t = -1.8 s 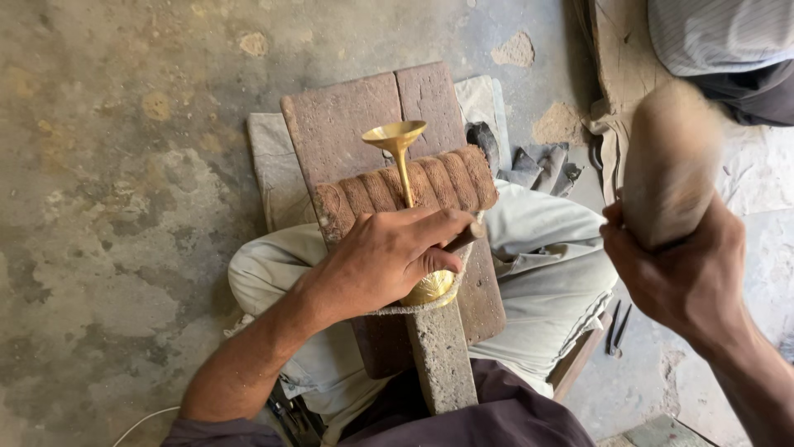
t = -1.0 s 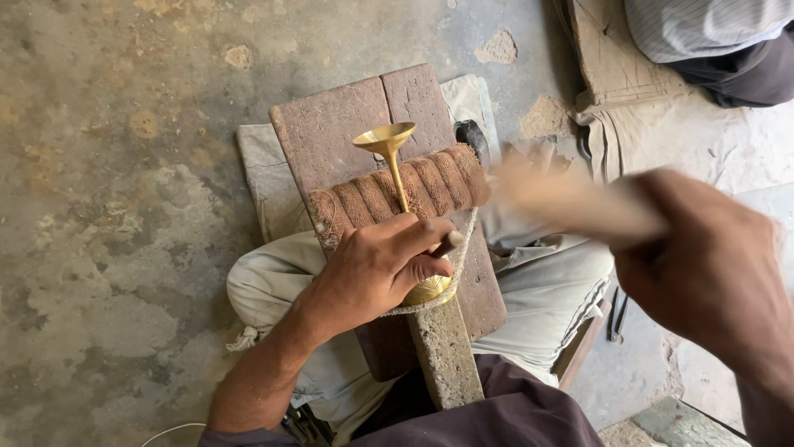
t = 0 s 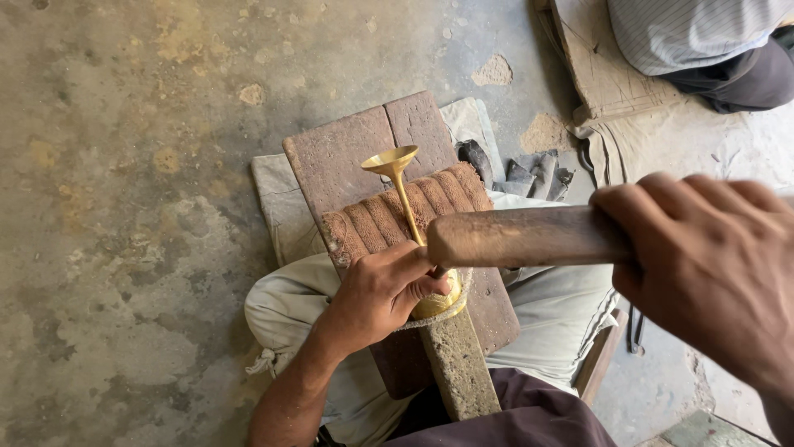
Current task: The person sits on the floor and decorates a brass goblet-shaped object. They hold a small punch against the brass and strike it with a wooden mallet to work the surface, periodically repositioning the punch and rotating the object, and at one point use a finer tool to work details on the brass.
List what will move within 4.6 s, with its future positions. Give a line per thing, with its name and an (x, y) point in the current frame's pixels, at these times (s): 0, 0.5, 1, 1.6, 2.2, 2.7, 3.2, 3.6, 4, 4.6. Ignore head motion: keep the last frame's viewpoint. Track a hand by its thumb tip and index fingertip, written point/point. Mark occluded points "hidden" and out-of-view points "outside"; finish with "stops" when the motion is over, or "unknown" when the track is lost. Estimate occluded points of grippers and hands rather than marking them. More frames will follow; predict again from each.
wooden mallet stick: (571, 236) (589, 231) (571, 263) (571, 264) (426, 260) (449, 240) (604, 173) (513, 115) (457, 165) (447, 188)
small metal punch: (438, 271) (435, 276) hidden hidden (328, 342) (378, 352) (395, 260) (395, 263) (384, 267) (379, 281)
brass goblet: (413, 226) (413, 226) (413, 226) (413, 226) (417, 266) (428, 272) (427, 254) stops
left hand: (448, 287)/(454, 257) (443, 299)/(440, 270) (438, 305)/(436, 283) (429, 301)/(436, 288) (342, 343)/(329, 332) (395, 351)/(379, 335) (419, 275)/(396, 249) (418, 280)/(401, 260) (411, 283)/(388, 274) (404, 291)/(382, 277)
right hand: (616, 250)/(606, 207) (592, 249)/(589, 204) (599, 266)/(597, 228) (606, 269)/(593, 223) (421, 307)/(450, 264) (454, 303)/(453, 255) (586, 253)/(605, 191) (554, 167)/(547, 119) (514, 149)/(482, 121) (495, 166)/(474, 144)

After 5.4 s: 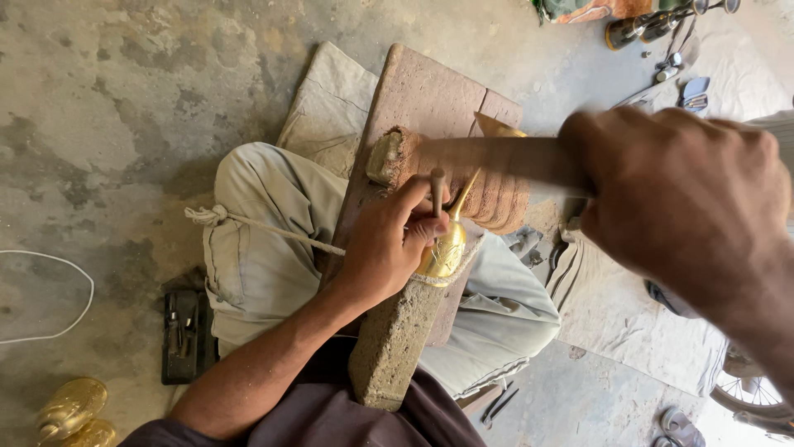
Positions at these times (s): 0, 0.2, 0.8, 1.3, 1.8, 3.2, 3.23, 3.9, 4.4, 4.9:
wooden mallet stick: (546, 161) (543, 149) (542, 132) (538, 168) (538, 185) (530, 235) (532, 227) (577, 255) (578, 266) (611, 279)
small metal punch: (438, 199) (434, 200) (438, 208) (435, 213) (437, 222) hidden hidden (462, 256) hidden hidden
left hand: (451, 220)/(440, 199) (450, 224)/(437, 200) (452, 230)/(442, 210) (453, 233)/(438, 217) (456, 239)/(444, 222) (455, 262)/(437, 251) (455, 262)/(439, 252) (480, 269)/(465, 257) (472, 274)/(457, 268) (454, 274)/(438, 279)
right hand: (587, 147)/(597, 122) (599, 170)/(609, 148) (601, 168)/(601, 154) (587, 171)/(605, 167) (597, 172)/(600, 163) (578, 226)/(594, 211) (583, 228)/(602, 214) (628, 247)/(642, 239) (610, 250)/(614, 237) (634, 265)/(645, 240)

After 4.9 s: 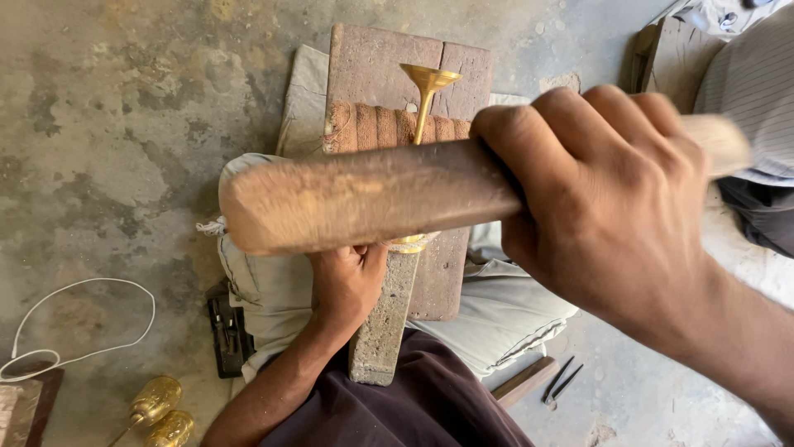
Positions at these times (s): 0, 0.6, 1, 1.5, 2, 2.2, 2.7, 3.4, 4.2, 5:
wooden mallet stick: (478, 184) (481, 180) (476, 205) (502, 204) (529, 206) (532, 193) (501, 202) (506, 223) (530, 232) (560, 239)
left hand: (392, 229)/(378, 237) (403, 226)/(391, 233) (398, 233)/(391, 223) (407, 235)/(392, 242) (411, 236)/(399, 240) (414, 230)/(402, 237) (405, 239)/(401, 228) (397, 247)/(389, 242) (393, 262)/(392, 249) (371, 199)/(346, 192)
right hand: (507, 163)/(494, 126) (513, 173)/(537, 153) (512, 164)/(533, 153) (530, 190)/(557, 175) (574, 169)/(586, 156) (589, 167)/(592, 129) (561, 161)/(583, 145) (574, 193)/(601, 181) (575, 197)/(597, 187) (585, 262)/(600, 245)

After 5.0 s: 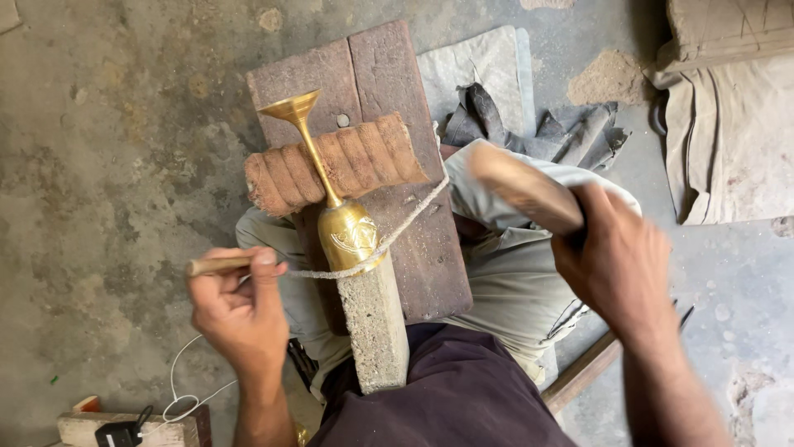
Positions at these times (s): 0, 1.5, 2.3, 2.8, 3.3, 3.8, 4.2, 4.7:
wooden mallet stick: (540, 196) (495, 322) stops
brass goblet: (336, 205) (336, 205) (331, 207) (336, 200) (306, 201) (313, 195) stops
black metal dividers: (684, 318) (648, 367) (705, 332) (565, 222) (387, 176) (380, 180) (369, 186) (378, 184)
left hand: (267, 252)/(247, 253) (310, 356)/(295, 343) (325, 246)/(339, 206) (375, 238)/(323, 207) (351, 242)/(313, 208) (359, 237)/(321, 201) stops
right hand: (558, 223)/(572, 197) (640, 353)/(671, 354) (720, 320)/(719, 315) (626, 203)/(611, 195) (428, 88)/(397, 144) (409, 91)/(406, 152) (399, 103)/(398, 157) (417, 99)/(410, 157)

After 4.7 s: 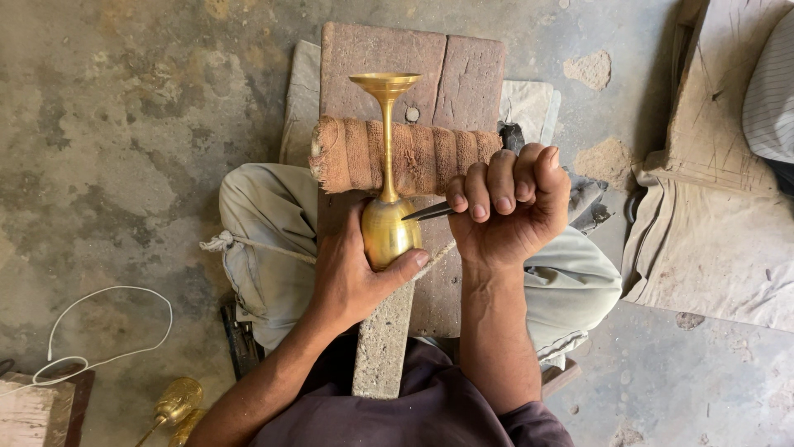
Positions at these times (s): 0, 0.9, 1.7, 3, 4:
black metal dividers: (453, 207) (450, 207) (443, 214) (429, 220) (445, 218)
left hand: (425, 256)/(384, 209) (426, 255)/(384, 205) (426, 254)/(379, 203) (419, 268)/(374, 200) (421, 266)/(359, 202)
right hand: (560, 154)/(524, 202) (562, 155)/(522, 202) (445, 205)/(443, 226) (384, 224)/(394, 242) (534, 176)/(495, 222)

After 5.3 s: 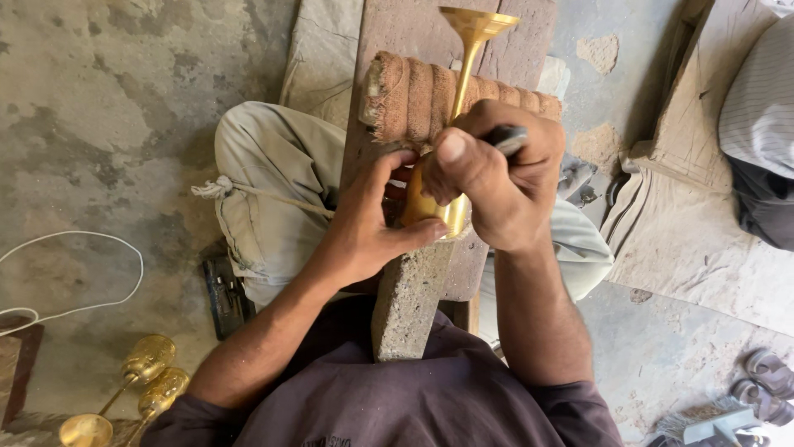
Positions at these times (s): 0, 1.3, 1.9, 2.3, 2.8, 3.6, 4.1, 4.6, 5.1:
small metal punch: hidden hidden hidden (492, 306) (510, 216) (505, 217) (509, 210) (510, 213) (505, 228)
left hand: (446, 231)/(409, 151) (186, 249)/(172, 241) (248, 238)/(231, 225) (468, 316)/(445, 264) (432, 220)/(416, 148) (439, 231)/(414, 148) (431, 247)/(414, 148) stops
right hand: (461, 135)/(461, 175) (480, 323)/(485, 326) (574, 312)/(574, 305) (488, 293)/(456, 272) (483, 210)/(481, 203) (478, 207)/(485, 200) (479, 199)/(489, 196) (480, 203)/(489, 199) (470, 224)/(481, 218)

